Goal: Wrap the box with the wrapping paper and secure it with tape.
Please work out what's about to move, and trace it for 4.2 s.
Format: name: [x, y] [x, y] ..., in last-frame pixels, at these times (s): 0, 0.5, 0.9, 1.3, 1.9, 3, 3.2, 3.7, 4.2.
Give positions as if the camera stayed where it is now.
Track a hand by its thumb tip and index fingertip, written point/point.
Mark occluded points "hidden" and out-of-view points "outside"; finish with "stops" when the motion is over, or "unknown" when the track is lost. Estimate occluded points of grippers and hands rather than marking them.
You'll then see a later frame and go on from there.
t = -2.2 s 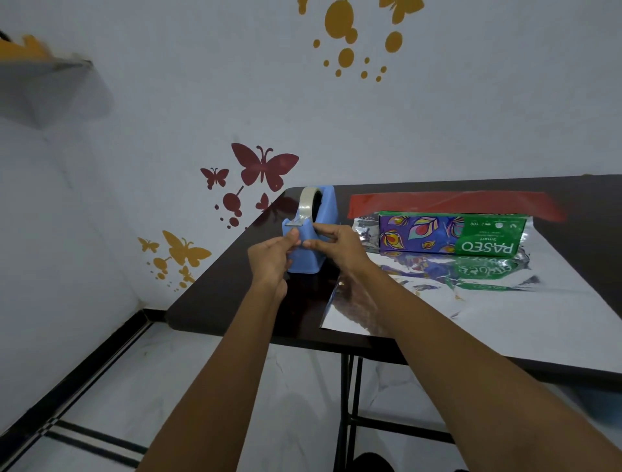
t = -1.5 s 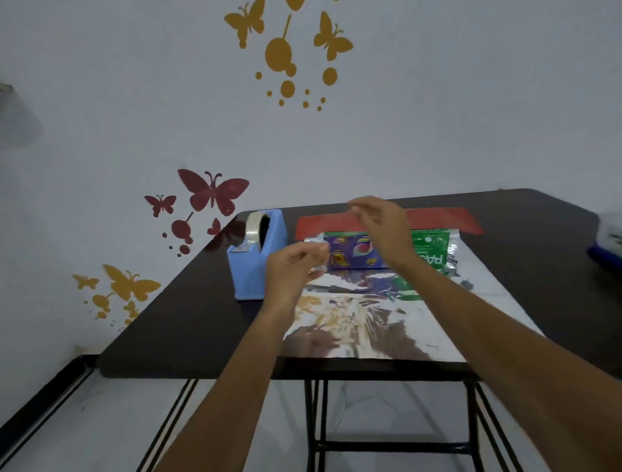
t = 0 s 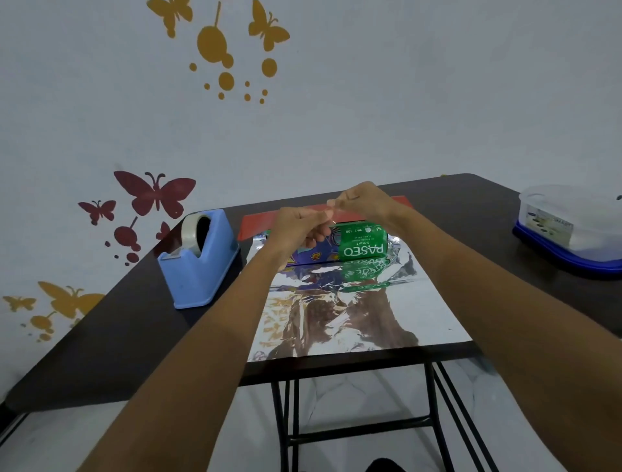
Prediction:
left hand: [332, 213]/[333, 223] [330, 217]/[333, 221] [329, 219]/[330, 226] [326, 211]/[327, 219] [327, 223]/[327, 224] [331, 226]/[330, 230] [330, 226]/[330, 231] [329, 230]/[330, 233] [328, 234]/[332, 242]
right hand: [324, 201]/[335, 218] [323, 197]/[338, 205] [320, 201]/[334, 205] [340, 200]/[344, 205] [337, 223]/[339, 222] [333, 227]/[332, 216] [337, 229]/[337, 214] [338, 234]/[347, 219] [338, 233]/[346, 220]

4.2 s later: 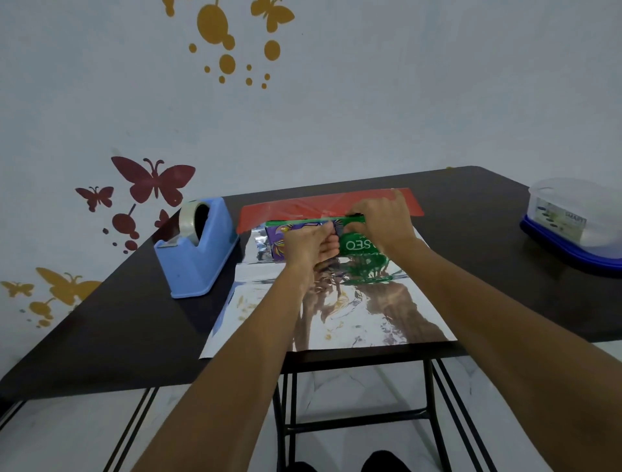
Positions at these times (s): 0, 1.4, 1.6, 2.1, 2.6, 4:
green and purple Paseo tissue box: [341, 238] [336, 236] [330, 233] [315, 237] [308, 238] [308, 238]
left hand: [330, 225]/[334, 233] [333, 221]/[325, 251] [317, 209]/[314, 226] [172, 231]/[159, 242] [185, 240]/[179, 246] [209, 238]/[209, 238]
right hand: [340, 224]/[348, 211] [347, 227]/[346, 207] [346, 230]/[342, 197] [306, 224]/[311, 202] [171, 253]/[190, 242] [280, 206]/[280, 195]

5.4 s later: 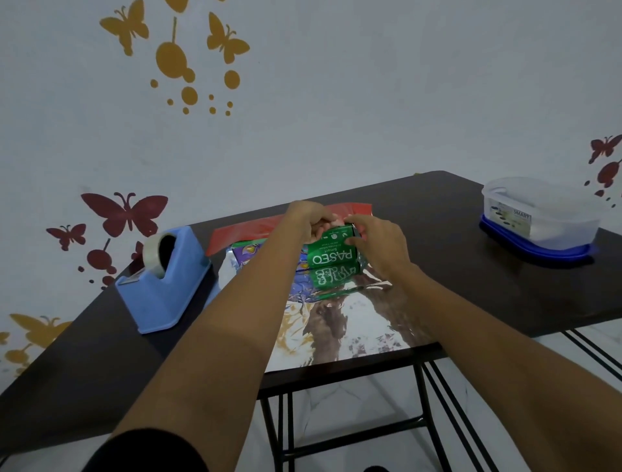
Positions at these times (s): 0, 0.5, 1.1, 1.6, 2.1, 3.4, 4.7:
green and purple Paseo tissue box: [305, 250] [304, 251] [304, 253] [303, 252] [302, 257] [276, 264] hidden
red and silver foil wrapping paper: [316, 297] [315, 298] [315, 299] [314, 299] [313, 302] [297, 302] [296, 229]
left hand: [333, 222]/[333, 223] [340, 220]/[338, 222] [336, 224]/[332, 226] [333, 228]/[329, 229] [334, 229]/[321, 232] [293, 341]/[293, 343] [261, 215]/[259, 221]
right hand: [346, 238]/[347, 215] [347, 237]/[346, 216] [346, 238]/[346, 217] [346, 238]/[346, 217] [347, 238]/[346, 219] [294, 251]/[304, 252] [337, 199]/[344, 202]

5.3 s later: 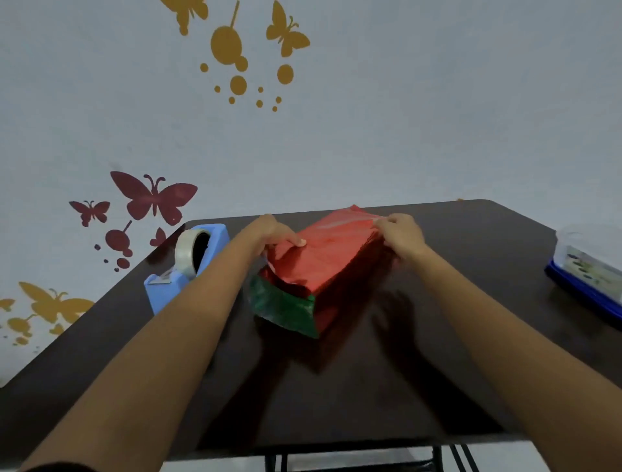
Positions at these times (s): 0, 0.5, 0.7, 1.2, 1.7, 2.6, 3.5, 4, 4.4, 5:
red and silver foil wrapping paper: [323, 263] [362, 269] [364, 274] [363, 268] stops
left hand: [307, 243]/[285, 241] [389, 284]/[381, 284] [312, 294]/[319, 289] [265, 237]/[255, 249] [266, 239]/[259, 250] [343, 286]/[348, 249] [342, 285]/[349, 250] [337, 286]/[338, 247] [334, 286]/[336, 251] [182, 270]/[168, 284]
right hand: [375, 219]/[375, 231] [324, 250]/[364, 259] [370, 285]/[358, 246] [361, 288]/[358, 244] [362, 285]/[357, 252] [414, 284]/[414, 242] [393, 253]/[399, 210] [353, 285]/[350, 255] [345, 284]/[341, 247] [346, 284]/[343, 249]

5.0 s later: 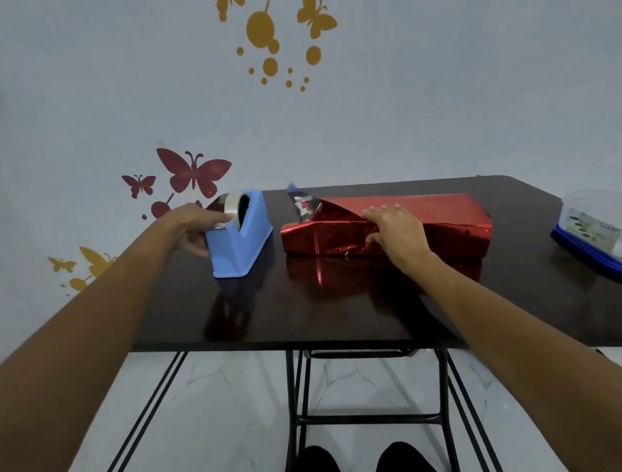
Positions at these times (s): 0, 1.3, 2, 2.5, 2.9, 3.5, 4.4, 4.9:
piece of clear tape: hidden hidden hidden hidden [318, 228] [342, 214] [340, 221] [342, 222]
left hand: [233, 220]/[222, 231] [222, 210]/[221, 214] [232, 240]/[233, 239] [232, 249]/[227, 244] [319, 232]/[326, 233] [341, 216]/[345, 223] [348, 228]/[343, 233] [349, 229]/[342, 235]

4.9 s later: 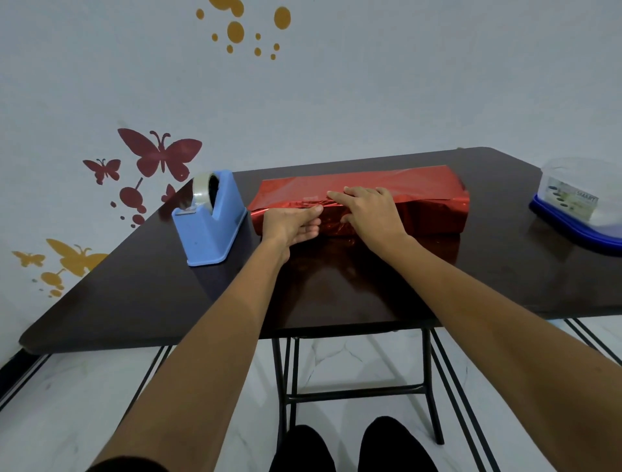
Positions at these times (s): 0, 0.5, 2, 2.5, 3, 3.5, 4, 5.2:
piece of clear tape: hidden hidden hidden hidden hidden hidden [193, 201] [326, 222]
left hand: [323, 209]/[317, 216] [314, 221]/[306, 230] [307, 223]/[301, 181] [250, 149]/[236, 140] [203, 201]/[190, 212] [205, 211]/[196, 221] [192, 203]/[194, 209] [332, 230]/[332, 224]
right hand: [344, 211]/[330, 184] [342, 212]/[329, 185] [369, 219]/[366, 177] [400, 162]/[416, 140] [189, 229]/[207, 211] [186, 229]/[203, 212] [192, 225]/[208, 208] [322, 220]/[323, 219]

